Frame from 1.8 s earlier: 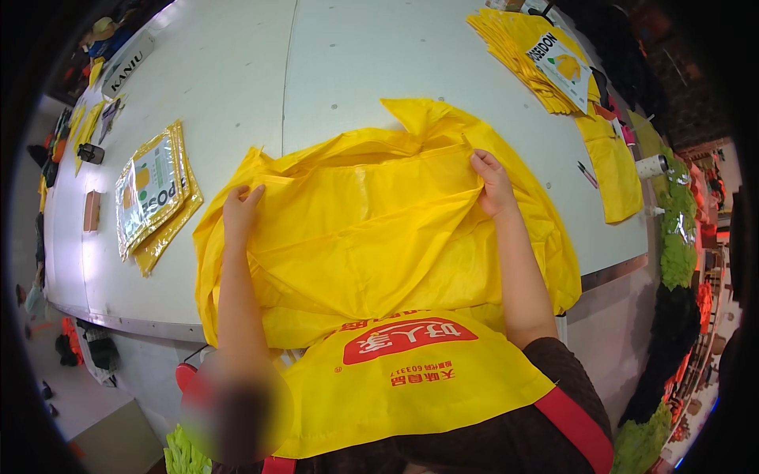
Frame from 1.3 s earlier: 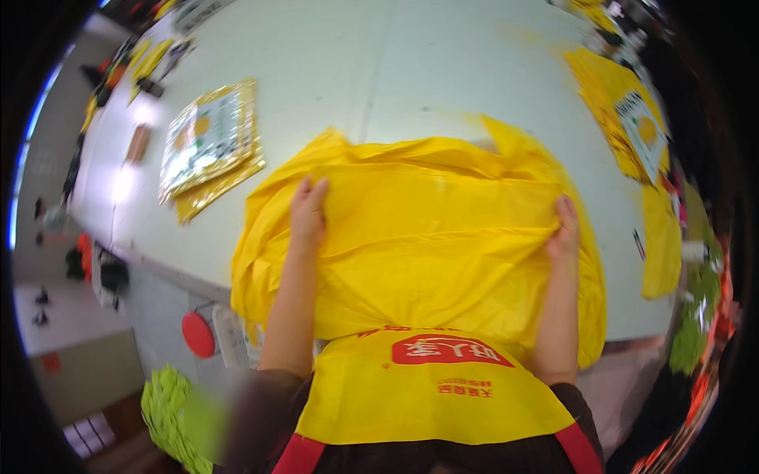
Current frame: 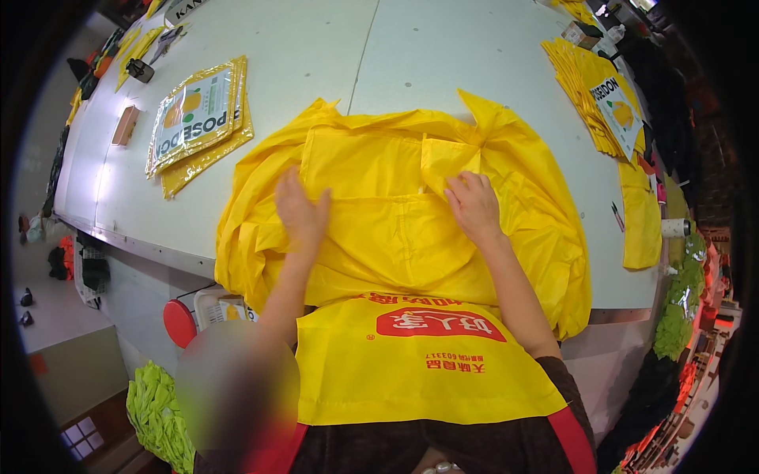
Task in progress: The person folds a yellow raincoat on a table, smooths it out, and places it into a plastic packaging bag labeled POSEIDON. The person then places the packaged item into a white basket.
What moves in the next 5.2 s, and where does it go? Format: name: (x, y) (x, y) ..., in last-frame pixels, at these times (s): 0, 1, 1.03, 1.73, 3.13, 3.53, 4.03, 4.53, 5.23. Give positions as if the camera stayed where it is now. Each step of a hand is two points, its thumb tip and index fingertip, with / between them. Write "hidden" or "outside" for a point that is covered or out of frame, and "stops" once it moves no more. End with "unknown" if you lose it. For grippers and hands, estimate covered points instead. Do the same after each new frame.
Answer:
yellow raincoat: (401, 213) (411, 211) (414, 210) (407, 211) (408, 212) (407, 210) (406, 205) (404, 205) (375, 190)
left hand: (335, 190)/(313, 171) (406, 235)/(405, 203) (407, 235)/(407, 203) (385, 196)/(384, 186) (414, 192)/(411, 187) (417, 188)/(413, 181) (417, 178)/(414, 169) (424, 169)/(424, 158) (424, 155)/(430, 142)
right hand: (449, 199)/(448, 175) (452, 258)/(452, 237) (453, 254)/(452, 237) (430, 216)/(432, 186) (431, 201)/(432, 192) (432, 192)/(435, 184) (433, 180)/(435, 168) (433, 162)/(435, 155) (410, 116)/(410, 115)

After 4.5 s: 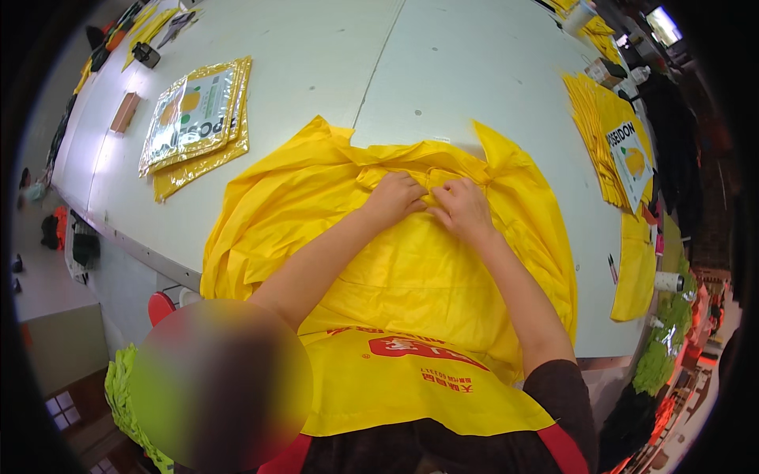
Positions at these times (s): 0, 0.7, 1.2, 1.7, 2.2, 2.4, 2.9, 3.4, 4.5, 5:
yellow raincoat: (397, 243) (369, 224) (365, 214) (379, 222) (396, 221) (403, 225) (416, 223) (419, 227) (432, 227) (439, 229)
left hand: (423, 207)/(424, 195) (425, 193)/(433, 180) (431, 186)/(441, 175) (440, 178)/(450, 169) (442, 172)/(444, 164) (440, 162)/(438, 157) (465, 167)/(472, 154) (484, 179)/(476, 163) (485, 175)/(483, 163) (491, 171)/(491, 164)
right hand: (434, 202)/(437, 194) (416, 149)/(416, 148) (402, 126)/(395, 116) (390, 133)/(385, 129) (473, 153)/(471, 149) (496, 161)/(494, 160) (490, 153)/(489, 154) (493, 151)/(494, 153) (513, 161)/(515, 169) (501, 168)/(507, 170)

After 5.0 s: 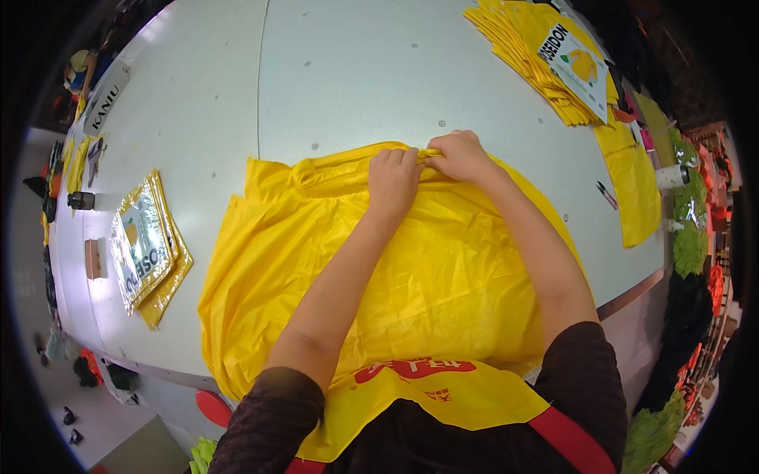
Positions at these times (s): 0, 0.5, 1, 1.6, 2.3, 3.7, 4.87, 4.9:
yellow raincoat: (391, 255) (387, 253) (387, 256) (349, 267) (323, 282) (312, 299) (322, 293) (324, 293)
left hand: (419, 167)/(415, 160) (417, 154)/(417, 156) (338, 159)/(330, 163) (286, 160)/(280, 169) (251, 179)/(264, 180) (240, 201)/(250, 205) (267, 212)/(256, 202) (281, 215)/(271, 205)
right hand: (430, 157)/(438, 154) (425, 151)/(424, 153) (452, 141)/(453, 143) (342, 155)/(347, 132) (308, 188)/(301, 177) (287, 229)/(293, 227) (334, 212)/(325, 187) (333, 212)/(324, 187)

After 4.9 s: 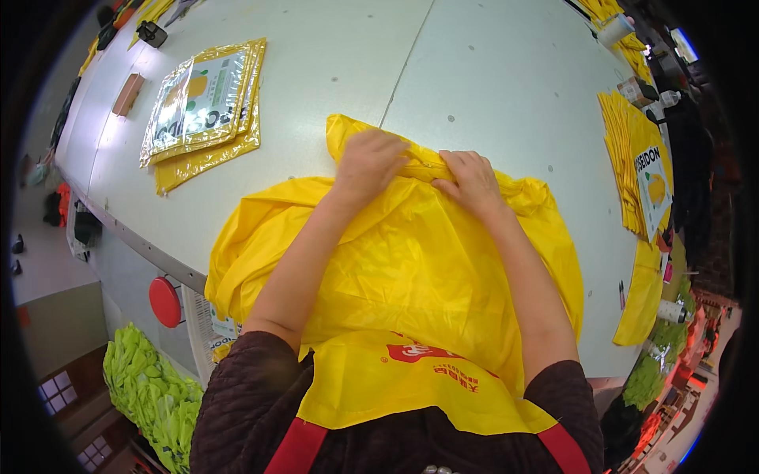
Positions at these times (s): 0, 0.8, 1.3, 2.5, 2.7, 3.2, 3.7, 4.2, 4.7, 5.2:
yellow raincoat: (401, 249) (408, 243) (412, 246) (424, 252) stops
left hand: (397, 156)/(393, 141) (429, 157)/(424, 156) (425, 160)/(418, 149) outside outside outside outside outside unknown
right hand: (437, 182)/(443, 157) (438, 176)/(447, 151) (448, 176)/(457, 151) outside outside outside outside outside (604, 372)/(594, 352) outside

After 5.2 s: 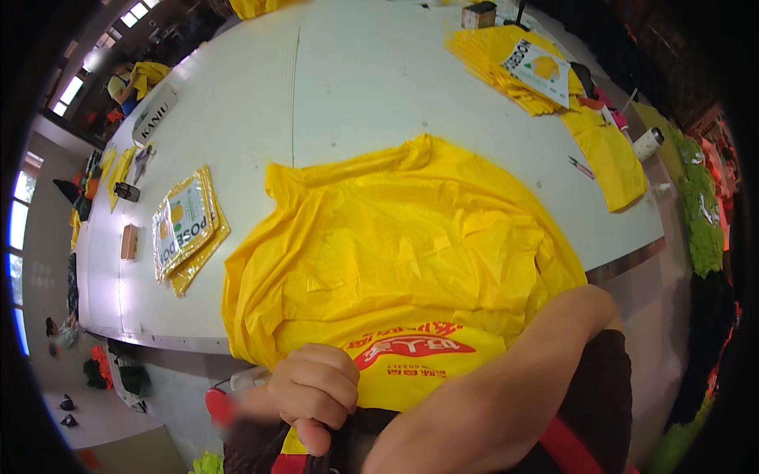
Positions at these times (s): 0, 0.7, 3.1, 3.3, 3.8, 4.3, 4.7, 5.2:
yellow raincoat: (397, 243) (397, 243) (397, 243) (397, 243) (358, 260) (350, 263) stops
small thread snips: (581, 167) (581, 167) (575, 167) (507, 158) (273, 156) (284, 146) (271, 181) (272, 196)
left hand: (318, 460)/(340, 425) (388, 448)/(376, 413) (130, 280)/(107, 256) (255, 210)/(248, 206) (285, 208)/(287, 209) (291, 207)/(292, 204) stops
right hand: (405, 451)/(368, 457) (351, 455)/(336, 450) (571, 171)/(573, 170) (502, 144)/(496, 134) (280, 166)/(284, 162) (294, 157)/(297, 157) (288, 183)/(297, 180) (292, 196)/(303, 188)

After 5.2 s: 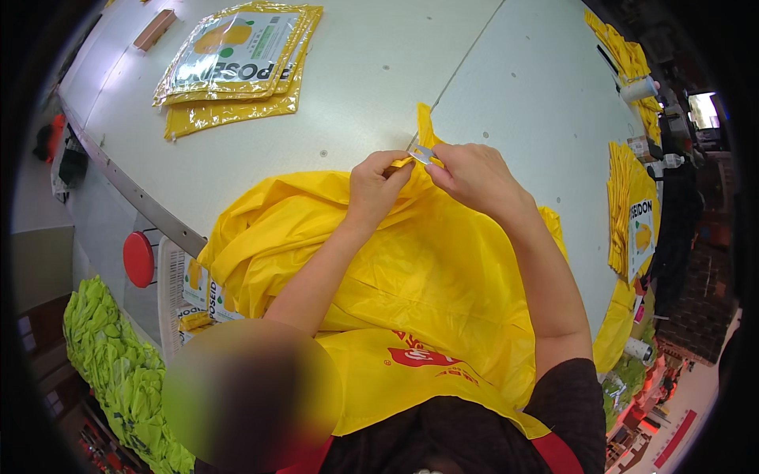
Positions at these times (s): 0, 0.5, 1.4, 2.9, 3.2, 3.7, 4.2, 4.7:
yellow raincoat: (397, 261) (399, 262) (471, 267) (436, 267) (450, 342) (523, 252) (454, 240) (441, 225)
small thread snips: (423, 155) (425, 156) (565, 278) hidden hidden hidden hidden hidden
left hand: (407, 166)/(404, 157) (409, 168)/(407, 158) (553, 196)/(539, 175) (306, 277)/(288, 245) (250, 345)/(249, 308) unknown
right hand: (435, 168)/(452, 172) (441, 165)/(453, 173) (553, 277)/(556, 280) (492, 349)/(520, 332) (534, 419)/(550, 398) unknown

